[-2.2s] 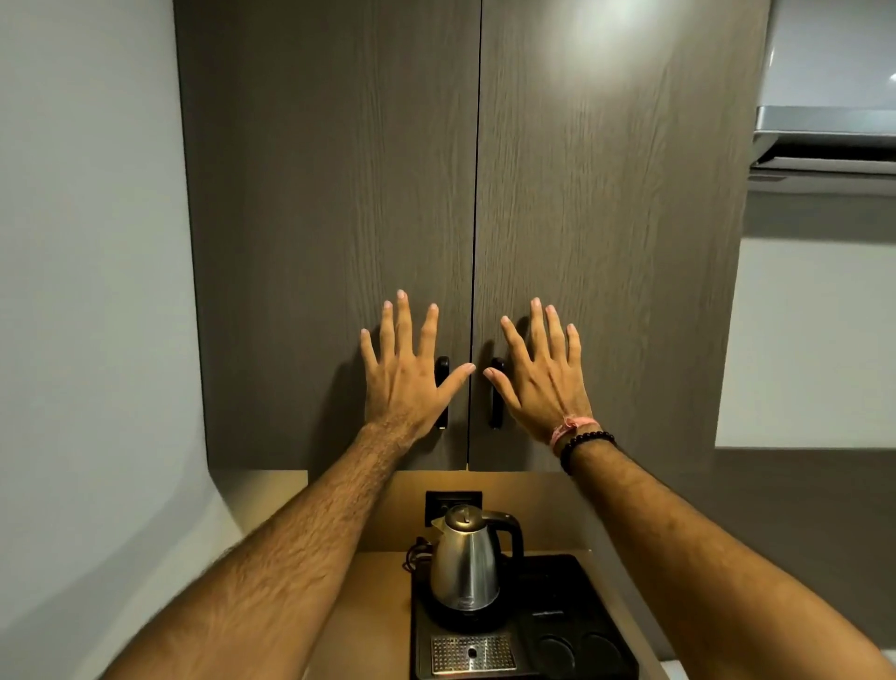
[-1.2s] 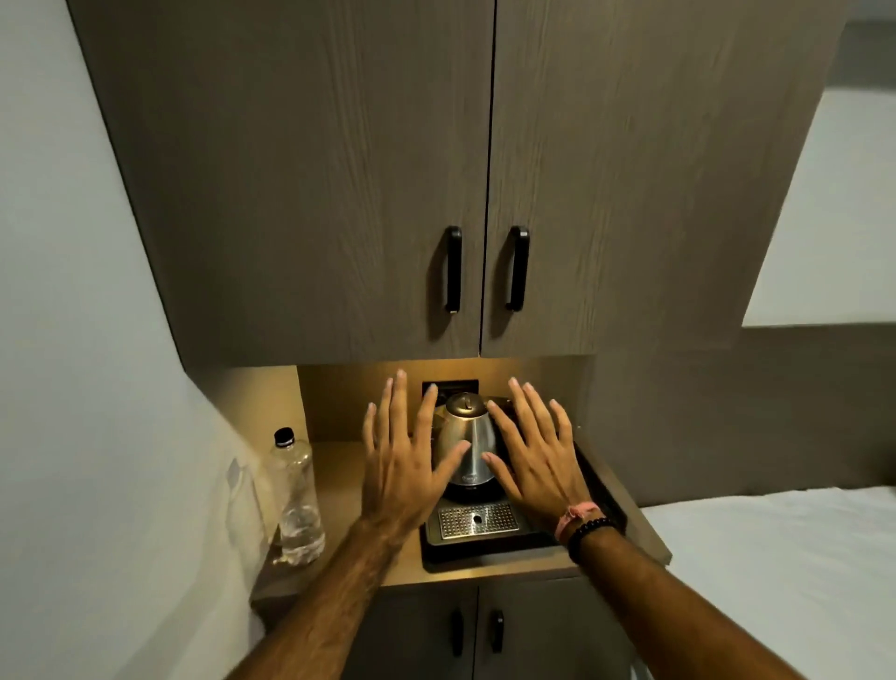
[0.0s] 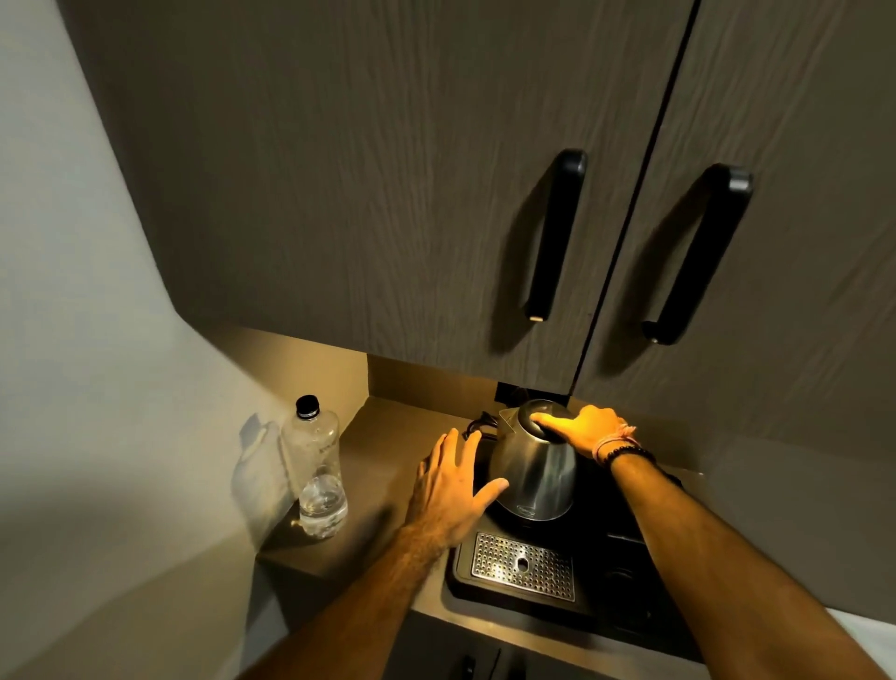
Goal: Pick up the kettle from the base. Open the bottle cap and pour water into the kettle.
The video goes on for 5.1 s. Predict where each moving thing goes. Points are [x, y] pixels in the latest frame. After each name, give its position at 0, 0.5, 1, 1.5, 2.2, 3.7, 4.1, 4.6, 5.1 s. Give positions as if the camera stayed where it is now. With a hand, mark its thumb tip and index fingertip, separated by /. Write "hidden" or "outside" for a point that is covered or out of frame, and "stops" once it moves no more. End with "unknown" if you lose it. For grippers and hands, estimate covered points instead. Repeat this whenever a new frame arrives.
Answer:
stainless steel electric kettle: [536, 463] [538, 464] [537, 459] [462, 445] [407, 475] stops
black bottle cap: [307, 405] [307, 405] [307, 405] [307, 405] [307, 405] [351, 485] [360, 547] stops
left hand: [504, 477]/[474, 429] [540, 425]/[495, 416] [529, 405]/[495, 414] [443, 398]/[421, 405] [391, 441]/[366, 444] [366, 487]/[354, 462] [376, 566]/[359, 545] [366, 459]/[295, 427] [368, 465]/[341, 412]
right hand: [538, 412]/[574, 438] [576, 416]/[577, 428] [577, 415]/[575, 426] [514, 397]/[508, 410] [433, 402]/[417, 427] [438, 402]/[441, 416] [437, 400]/[438, 407] [442, 405]/[442, 400] [442, 417]/[456, 385]

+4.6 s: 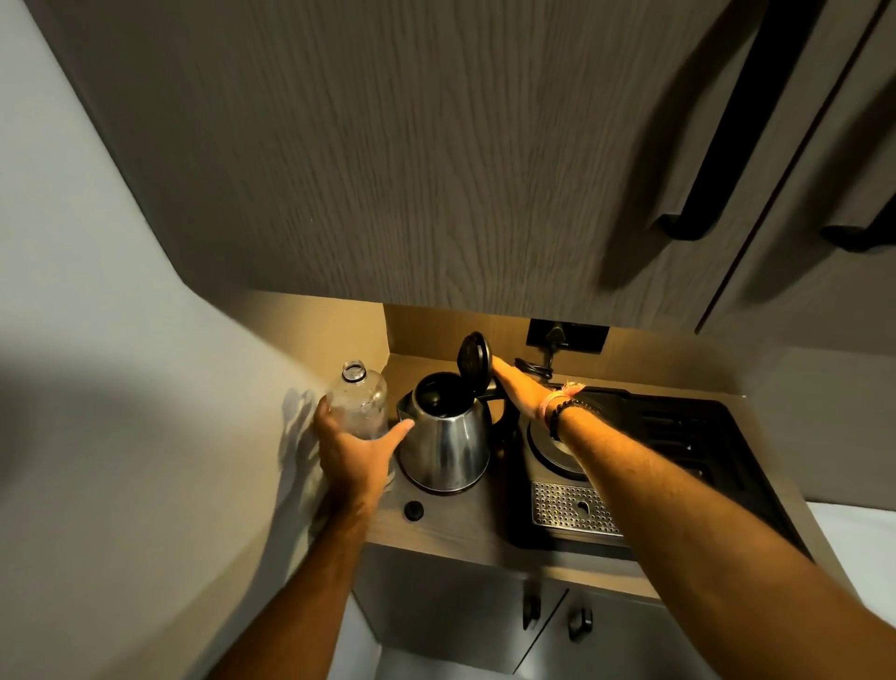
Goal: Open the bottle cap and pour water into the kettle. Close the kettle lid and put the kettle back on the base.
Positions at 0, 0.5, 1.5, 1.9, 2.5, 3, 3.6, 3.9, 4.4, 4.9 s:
clear plastic water bottle: [361, 429] [386, 440] [372, 450] [371, 453] [364, 457] [355, 436] stops
black bottle cap: [413, 510] [413, 510] [413, 510] [413, 510] [413, 510] [413, 510] [416, 508] [402, 470] [371, 387] [338, 373]
left hand: [414, 422]/[331, 396] [420, 429]/[380, 376] [408, 460]/[382, 398] [412, 461]/[382, 402] [405, 441]/[360, 396] [392, 420]/[319, 398] [424, 516]/[418, 508] [417, 510]/[417, 506] [385, 392]/[373, 370] [357, 372]/[343, 361]
right hand: [491, 356]/[485, 350] [486, 368]/[495, 333] [486, 373]/[500, 343] [487, 377]/[498, 345] [485, 376]/[497, 348] [485, 380]/[497, 351] [483, 375]/[497, 353] stops

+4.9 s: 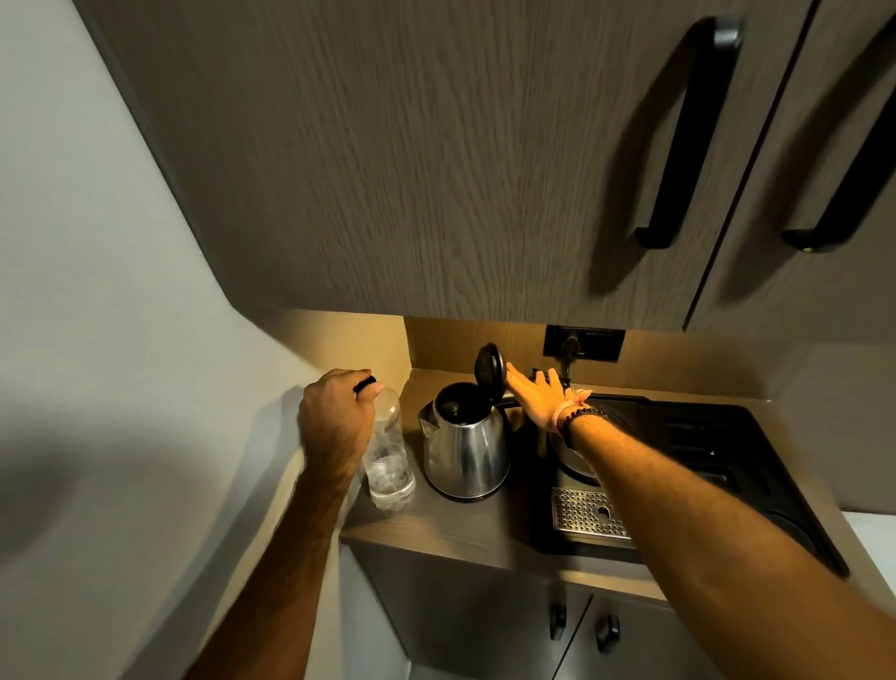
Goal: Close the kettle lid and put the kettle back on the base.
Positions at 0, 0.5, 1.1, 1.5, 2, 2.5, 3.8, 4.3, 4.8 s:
stainless steel electric kettle: [465, 442] [465, 442] [465, 442] [465, 442] [474, 439] [520, 405] [613, 410] stops
left hand: [381, 382]/[368, 373] [369, 390]/[357, 364] [482, 421]/[435, 383] [488, 421]/[431, 383] [456, 400]/[436, 416] [508, 360]/[474, 372] [611, 367]/[578, 369] [607, 364]/[569, 373] [606, 378]/[545, 359]
right hand: [498, 380]/[512, 363] [496, 382]/[501, 352] [485, 383]/[497, 359] [502, 413]/[508, 372] [505, 410]/[504, 391] [556, 381]/[556, 355] [665, 391]/[663, 365] [659, 391]/[656, 367] [664, 405]/[683, 353]

